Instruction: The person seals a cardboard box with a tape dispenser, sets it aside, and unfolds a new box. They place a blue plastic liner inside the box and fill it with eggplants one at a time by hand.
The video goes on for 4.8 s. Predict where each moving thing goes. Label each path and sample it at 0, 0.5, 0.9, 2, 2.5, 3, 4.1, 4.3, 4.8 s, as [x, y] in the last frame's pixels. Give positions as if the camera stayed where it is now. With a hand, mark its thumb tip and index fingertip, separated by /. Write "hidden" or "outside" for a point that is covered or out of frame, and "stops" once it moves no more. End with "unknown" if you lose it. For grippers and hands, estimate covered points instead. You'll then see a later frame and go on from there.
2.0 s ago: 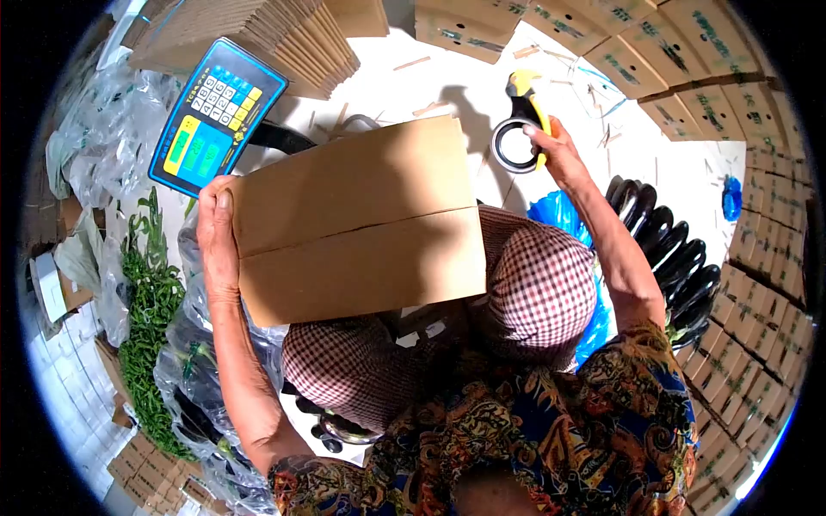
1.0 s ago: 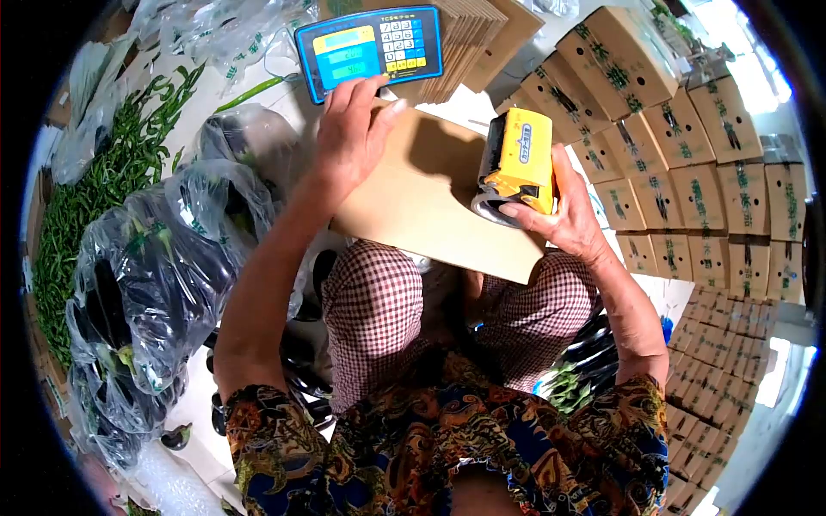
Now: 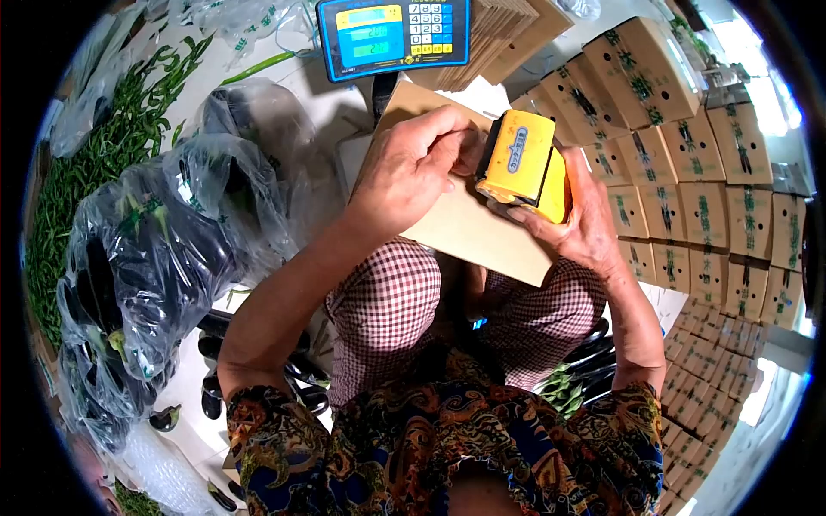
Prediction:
brown cardboard box: [462, 200] [462, 200] [462, 200] [440, 185] [443, 184] [446, 190] [546, 207] [553, 205] [586, 215]
yellow tape dispenser: [521, 165] [509, 160] [519, 175] [512, 168] [517, 173] [506, 167] [574, 237] [564, 238] [537, 255]
left hand: [458, 137]/[470, 137] [420, 124]/[422, 121] [297, 97]/[308, 107] [366, 163]/[370, 160] [383, 117]/[394, 117] [440, 87]/[429, 87] [448, 94]/[429, 77] [448, 93]/[428, 79] [454, 94]/[435, 80]
right hand: [517, 214]/[545, 160] [500, 214]/[533, 155] [518, 214]/[547, 164] [500, 198]/[519, 151] [508, 191]/[524, 148] [511, 204]/[534, 161] [596, 268]/[612, 239] [583, 263]/[598, 236] [550, 271]/[564, 254]

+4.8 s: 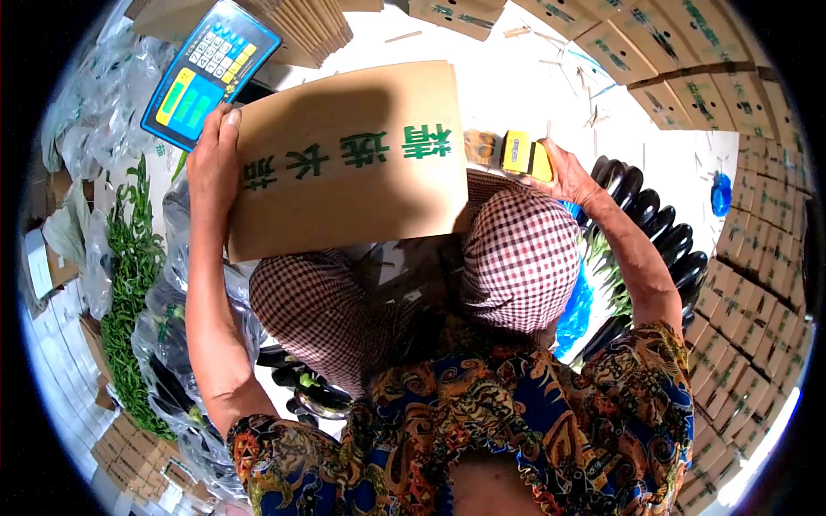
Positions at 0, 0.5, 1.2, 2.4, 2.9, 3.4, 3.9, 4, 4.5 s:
brown cardboard box: [348, 157] [352, 159] [351, 157] [347, 155] [335, 189] [349, 180] stops
yellow tape dispenser: [523, 156] [508, 95] stops
left hand: [231, 114]/[227, 107] [232, 112]/[225, 105] [234, 108]/[228, 102] [217, 143]/[227, 131] [263, 206]/[273, 189] [252, 213]/[252, 202] [308, 189]/[311, 178] [296, 196]/[301, 186] [236, 145]/[239, 140]
right hand: [524, 178]/[535, 147] [479, 152]/[471, 143] [478, 61]/[465, 52] [367, 241]/[359, 205] [353, 193]/[392, 139] [423, 131]/[438, 122] [393, 146]/[399, 126] [409, 146]/[411, 121] [406, 207]/[426, 155]

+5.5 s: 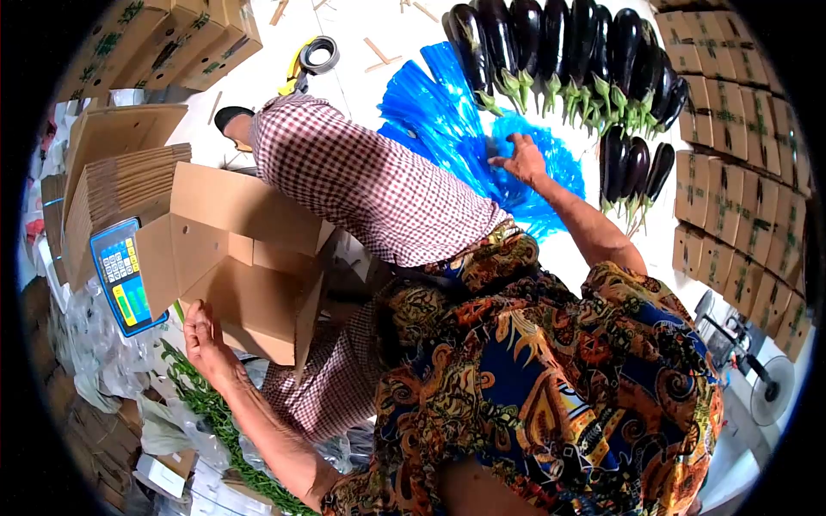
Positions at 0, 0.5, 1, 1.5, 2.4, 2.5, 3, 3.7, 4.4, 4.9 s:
brown cardboard box: [239, 264] [238, 339] stops
blue plastic liner: [452, 129] [455, 137] [460, 66] [247, 299] [261, 307] [263, 288] [251, 286] [245, 284] [228, 314] [208, 275]
left hand: [197, 316]/[196, 305] [291, 266]/[275, 238] [431, 212]/[411, 185] [213, 374]/[207, 367] [174, 295]/[179, 274] [170, 300]/[172, 282] [170, 301]/[171, 269] [172, 306]/[169, 287] [167, 371]/[174, 363] [160, 339]/[170, 337]
right hand: [491, 167]/[505, 145] [497, 117]/[503, 127] unknown

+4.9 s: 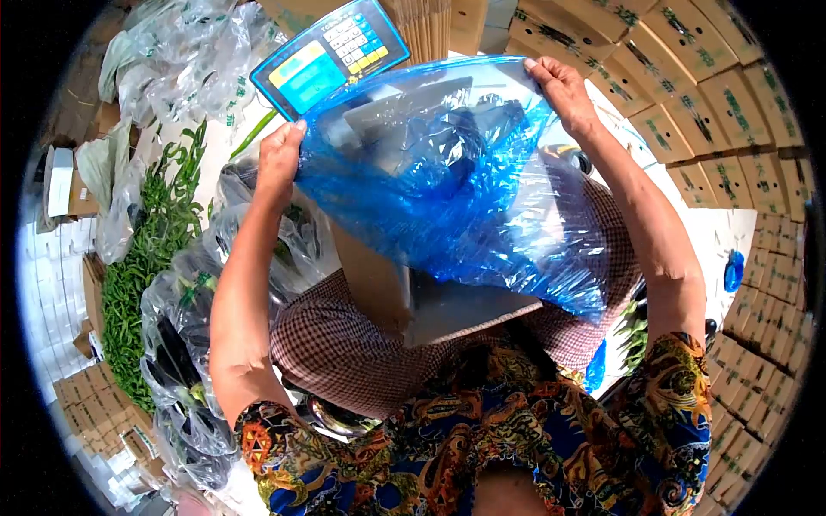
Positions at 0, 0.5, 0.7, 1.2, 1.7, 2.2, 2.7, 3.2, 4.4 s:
brown cardboard box: [432, 245] [432, 245] [432, 245] [432, 245] [432, 245] [432, 245] [432, 245] [434, 213] [412, 213]
blue plastic liner: [445, 174] [439, 163] [433, 160] [430, 165] [439, 202] [437, 218] [427, 204] [435, 205] [436, 207]
left hand: [304, 125]/[310, 138] [299, 194]/[300, 190] [283, 168]/[286, 167] [438, 219]/[455, 170] [444, 317]/[458, 294] [417, 358]/[426, 344] [360, 338]/[364, 312] [342, 250]/[337, 225] [337, 195]/[305, 167]
right hand: [526, 64]/[532, 83] [558, 109]/[558, 108] [542, 120]/[542, 110] [514, 238]/[519, 228] [524, 279]/[516, 265] [555, 314]/[540, 307] [529, 330]/[535, 324] [456, 245]/[457, 220] [450, 209]/[434, 195]

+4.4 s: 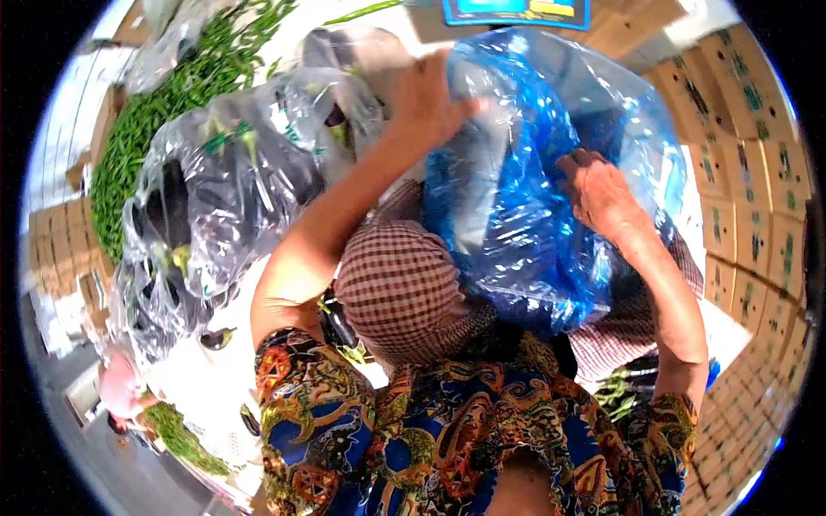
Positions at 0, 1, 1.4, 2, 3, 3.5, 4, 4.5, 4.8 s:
blue plastic liner: [549, 178] [562, 182] [565, 173] stops
long dark purple eggplant: hidden hidden hidden hidden [348, 163] [348, 163] [371, 182] [265, 221] [311, 116]
clear plastic bag of eggplants: [355, 84] [353, 123] [348, 115] [344, 134] [358, 168] [375, 166] [377, 161] [363, 158] [367, 107]
left hand: [487, 112]/[465, 64] [361, 129]/[356, 126] [366, 165]/[324, 156] [350, 226]/[349, 224] [416, 225]/[415, 207] [402, 241]/[401, 237] [405, 207]/[381, 196] [251, 226]/[307, 207] [313, 171]/[314, 89]
right hand: [574, 190]/[564, 168] [540, 191]/[534, 176] [452, 167]/[445, 150] [373, 156]/[395, 122] [388, 197]/[376, 192] [422, 213]/[417, 210] [433, 209]/[434, 209] [380, 197]/[365, 185] [393, 88]/[356, 89]

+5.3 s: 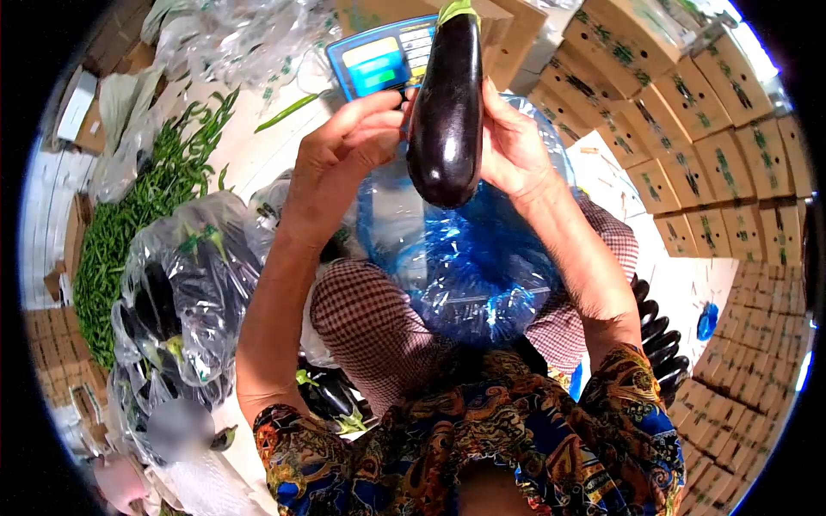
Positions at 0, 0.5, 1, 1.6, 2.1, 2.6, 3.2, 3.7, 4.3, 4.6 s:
brown cardboard box: [465, 226] [465, 226] [465, 226] [465, 226] [465, 226] [465, 226] [467, 214] [478, 212] stops
long dark purple eggplant: [448, 110] [549, 126] [619, 172] [610, 199] [583, 200] [533, 199] [443, 181] [444, 188] [485, 172] [510, 201]
left hand: [397, 147]/[395, 89] [519, 162]/[544, 104] [523, 112]/[549, 120] [532, 133]/[552, 153] [522, 135]/[530, 154] [444, 118]/[428, 114] [395, 186]/[393, 175] [408, 189]/[408, 178] [405, 187]/[406, 177] [401, 189]/[401, 181]
right hand: [487, 78]/[438, 80] [587, 124]/[553, 138] [619, 241]/[624, 190] [610, 250]/[589, 221] [596, 231]/[556, 211] [533, 215]/[513, 214] [448, 216]/[454, 219] [446, 231]/[451, 231] [494, 208]/[490, 201] [527, 250]/[508, 227]

